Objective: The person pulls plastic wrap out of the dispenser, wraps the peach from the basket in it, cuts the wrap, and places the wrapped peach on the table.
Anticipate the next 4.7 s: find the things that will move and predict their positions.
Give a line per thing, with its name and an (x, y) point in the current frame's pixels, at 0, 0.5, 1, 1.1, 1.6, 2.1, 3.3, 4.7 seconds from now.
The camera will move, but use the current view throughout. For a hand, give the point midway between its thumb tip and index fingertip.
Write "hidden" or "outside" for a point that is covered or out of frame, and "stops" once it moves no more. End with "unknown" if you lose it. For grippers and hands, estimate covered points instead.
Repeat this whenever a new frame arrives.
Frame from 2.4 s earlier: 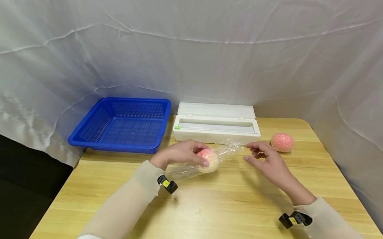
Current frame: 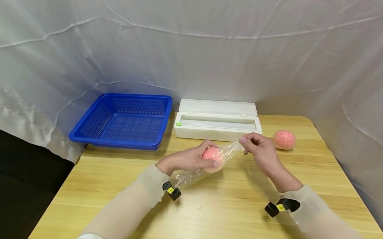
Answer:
pink and cream peach: (213, 159) (214, 159) (213, 154) (213, 152) (217, 153) (220, 157) (217, 156) (226, 171)
clear plastic wrap sheet: (214, 161) (214, 161) (213, 157) (213, 155) (217, 156) (217, 161) (217, 158) (226, 169)
left hand: (218, 157) (221, 153) (219, 153) (218, 150) (222, 154) (221, 156) (217, 158) (223, 170)
right hand: (242, 141) (245, 140) (245, 132) (244, 132) (230, 141) (231, 139) (238, 139) (228, 152)

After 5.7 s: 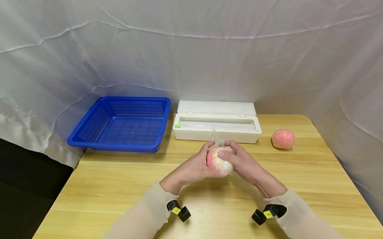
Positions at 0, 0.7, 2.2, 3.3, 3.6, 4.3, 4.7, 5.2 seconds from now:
pink and cream peach: (220, 161) (216, 159) (212, 150) (204, 147) (202, 145) (203, 146) (208, 141) (210, 141)
clear plastic wrap sheet: (220, 157) (215, 152) (211, 143) (203, 145) (201, 144) (203, 143) (207, 137) (209, 135)
left hand: (221, 155) (215, 140) (212, 132) (202, 128) (204, 129) (200, 126) (201, 124) (206, 127)
right hand: (220, 149) (216, 147) (214, 135) (208, 140) (206, 142) (206, 140) (212, 134) (215, 132)

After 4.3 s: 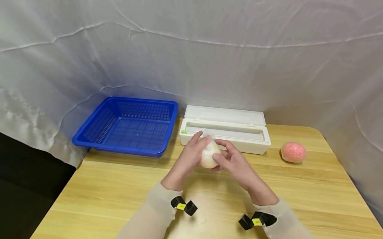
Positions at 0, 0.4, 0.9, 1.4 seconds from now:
pink and cream peach: (209, 154) (216, 149) (218, 150) hidden
clear plastic wrap sheet: (209, 151) (214, 145) (217, 143) hidden
right hand: (213, 148) (219, 142) (223, 141) unknown

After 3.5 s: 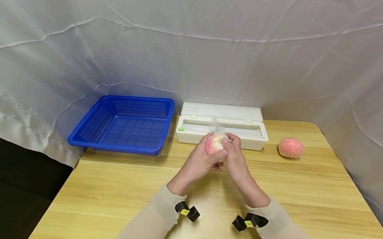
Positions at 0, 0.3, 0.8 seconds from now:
left hand: (224, 141) (215, 134) unknown

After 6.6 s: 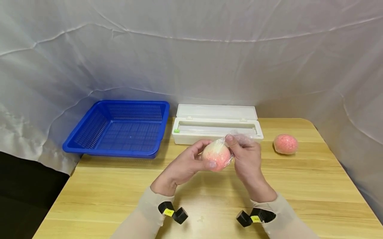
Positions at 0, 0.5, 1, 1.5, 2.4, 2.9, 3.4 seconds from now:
pink and cream peach: (217, 157) (212, 160) (213, 161) (212, 155) (210, 153) (208, 157) (208, 156)
clear plastic wrap sheet: (223, 149) (218, 154) (217, 155) (218, 152) (214, 150) (211, 155) (209, 156)
left hand: (218, 155) (218, 158) (217, 158) (218, 154) (212, 150) (217, 150) (216, 144)
right hand: (227, 137) (220, 145) (221, 143) (219, 146) (208, 145) (211, 149) (214, 145)

